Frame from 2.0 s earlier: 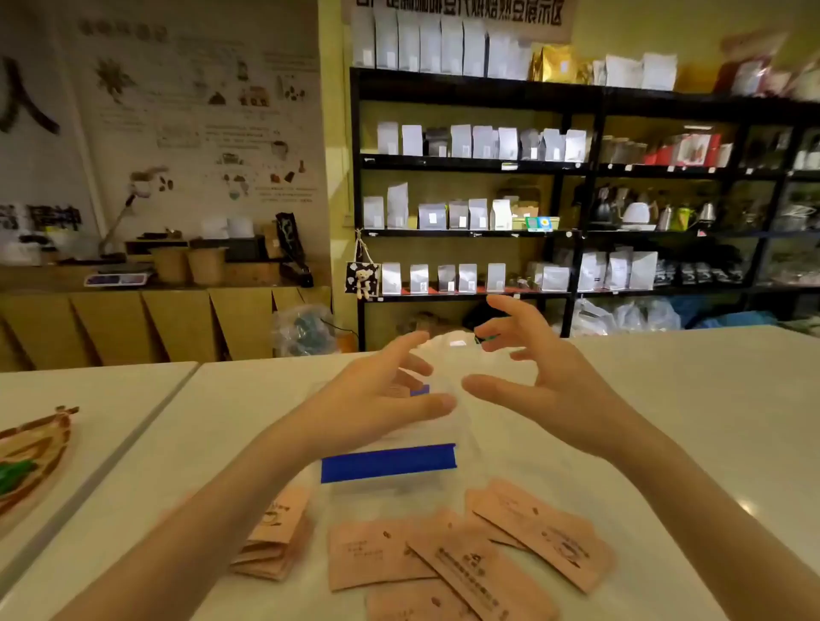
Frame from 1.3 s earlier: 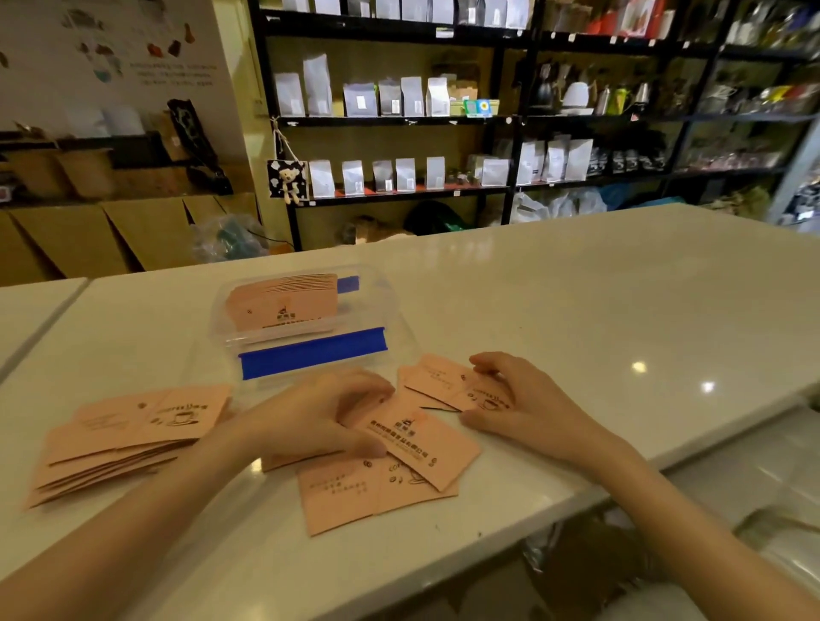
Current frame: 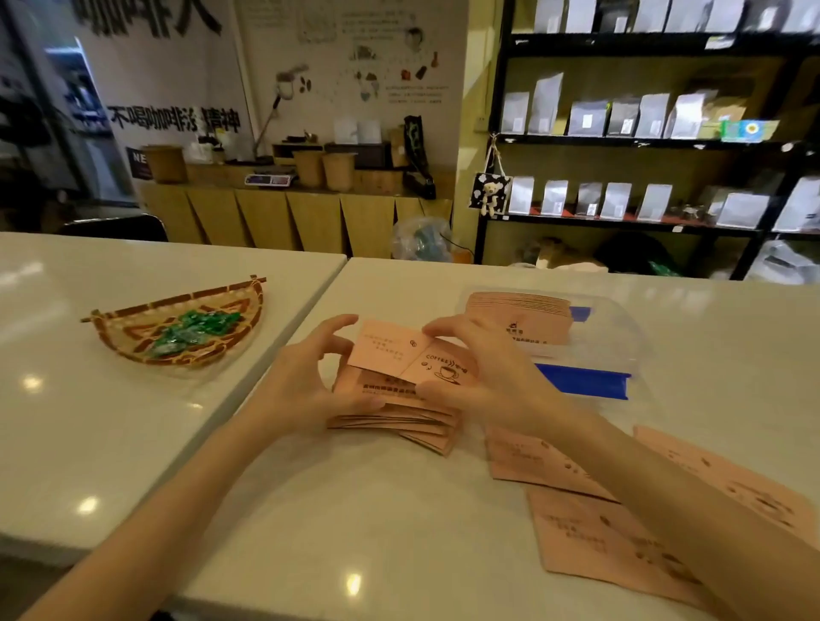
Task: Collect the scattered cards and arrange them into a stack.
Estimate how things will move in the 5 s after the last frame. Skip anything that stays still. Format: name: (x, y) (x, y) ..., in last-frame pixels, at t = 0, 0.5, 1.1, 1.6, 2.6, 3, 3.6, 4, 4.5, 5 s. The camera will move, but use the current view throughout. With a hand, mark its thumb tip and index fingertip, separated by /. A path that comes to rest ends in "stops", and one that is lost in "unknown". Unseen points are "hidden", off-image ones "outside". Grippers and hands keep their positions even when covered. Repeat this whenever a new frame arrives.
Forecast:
brown cup sleeve with company logo: (382, 384) (369, 398) hidden hidden hidden hidden hidden hidden hidden hidden
brown cup sleeve with coffee drawing: (413, 357) (407, 381) (400, 381) (400, 381) (400, 381) (400, 381) hidden hidden hidden hidden
brown cup sleeve with coffee drawing: (545, 461) (545, 461) (545, 461) (561, 465) (540, 390) (425, 362) hidden hidden hidden hidden
brown cup sleeve with coffee drawing: (618, 548) (618, 548) (618, 548) (622, 552) (632, 462) (474, 333) (410, 380) (448, 392) stops
brown cup sleeve with coffee drawing: (726, 483) (726, 483) (726, 483) (726, 483) (726, 483) (726, 483) (726, 483) (726, 483) (726, 483) (761, 496)
left hand: (387, 402)/(362, 309) (384, 410)/(375, 335) (561, 463)/(549, 403) (545, 487)/(534, 435) (505, 413)/(498, 300) (396, 382)/(377, 279) (382, 413)/(380, 337) (522, 409)/(517, 299) (695, 489)/(692, 393) (692, 494)/(693, 412)
right hand: (412, 384)/(415, 329) (407, 399)/(407, 355) (609, 492)/(588, 427) (631, 591)/(601, 489) (636, 495)/(628, 423) (480, 357)/(486, 330) (412, 393)/(427, 357) (506, 374)/(501, 318) (733, 474)/(730, 412) (739, 515)/(740, 465)

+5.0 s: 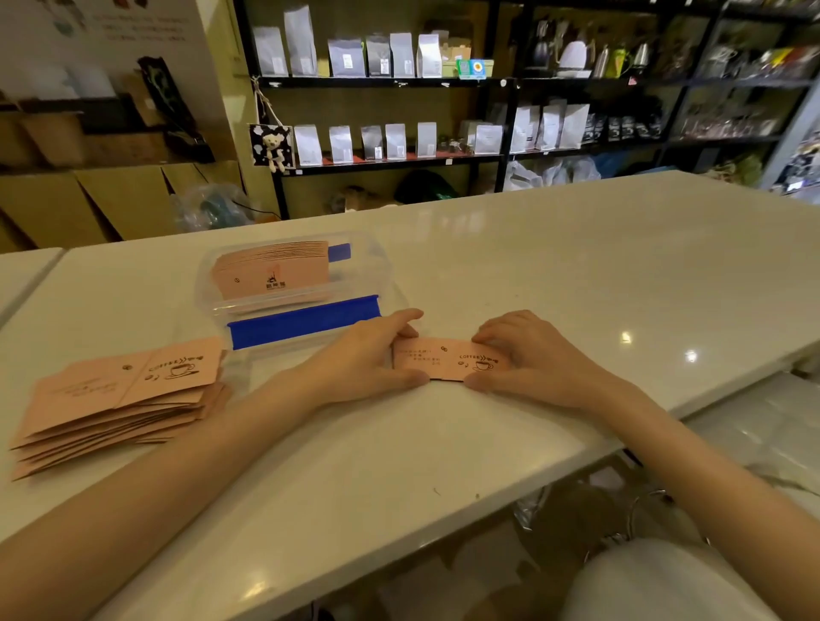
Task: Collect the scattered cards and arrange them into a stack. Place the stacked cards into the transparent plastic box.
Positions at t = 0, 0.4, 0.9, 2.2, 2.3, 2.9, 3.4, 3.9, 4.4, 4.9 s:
stack of brown paper cup sleeves: (118, 420) (118, 420) (118, 420) (126, 407) (128, 403) (118, 409) (182, 367) (195, 382) (198, 383) (200, 377)
brown cup sleeve with coffee drawing: (451, 360) (424, 319) (178, 283) (100, 382) (102, 384) (93, 408) hidden hidden hidden hidden
left hand: (433, 376)/(428, 310) (405, 337)/(403, 295) (175, 312)/(163, 232) (88, 392)/(134, 358) (95, 400)/(140, 369) (74, 440)/(117, 392) (182, 404)/(157, 332) (193, 418)/(170, 340) (172, 430)/(138, 327) (202, 414)/(170, 359)
right hand: (463, 379)/(467, 340) (440, 337)/(439, 297) (218, 293)/(230, 256) (131, 372)/(141, 363) (138, 383)/(154, 372) (126, 409)/(157, 398) (212, 391)/(200, 335) (233, 409)/(220, 330) (242, 414)/(238, 326) (224, 407)/(240, 336)

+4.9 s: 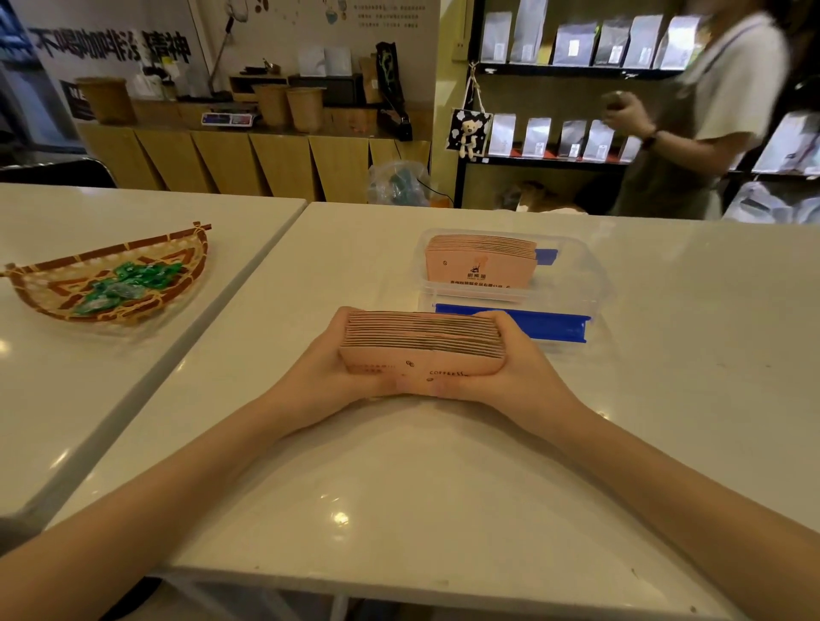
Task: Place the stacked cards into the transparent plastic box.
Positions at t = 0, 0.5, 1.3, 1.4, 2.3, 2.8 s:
stack of brown paper cup sleeves: (422, 352) (424, 356) (428, 358) (437, 335) (485, 266) (483, 272)
left hand: (410, 385)/(390, 324) (410, 396)/(385, 306) (388, 376)/(398, 331) (397, 353)/(406, 310) (450, 280)/(454, 256) (450, 281)/(454, 251)
right hand: (430, 386)/(452, 322) (431, 398)/(458, 300) (461, 378)/(451, 330) (474, 354)/(464, 311) (510, 280)/(503, 250) (510, 286)/(505, 251)

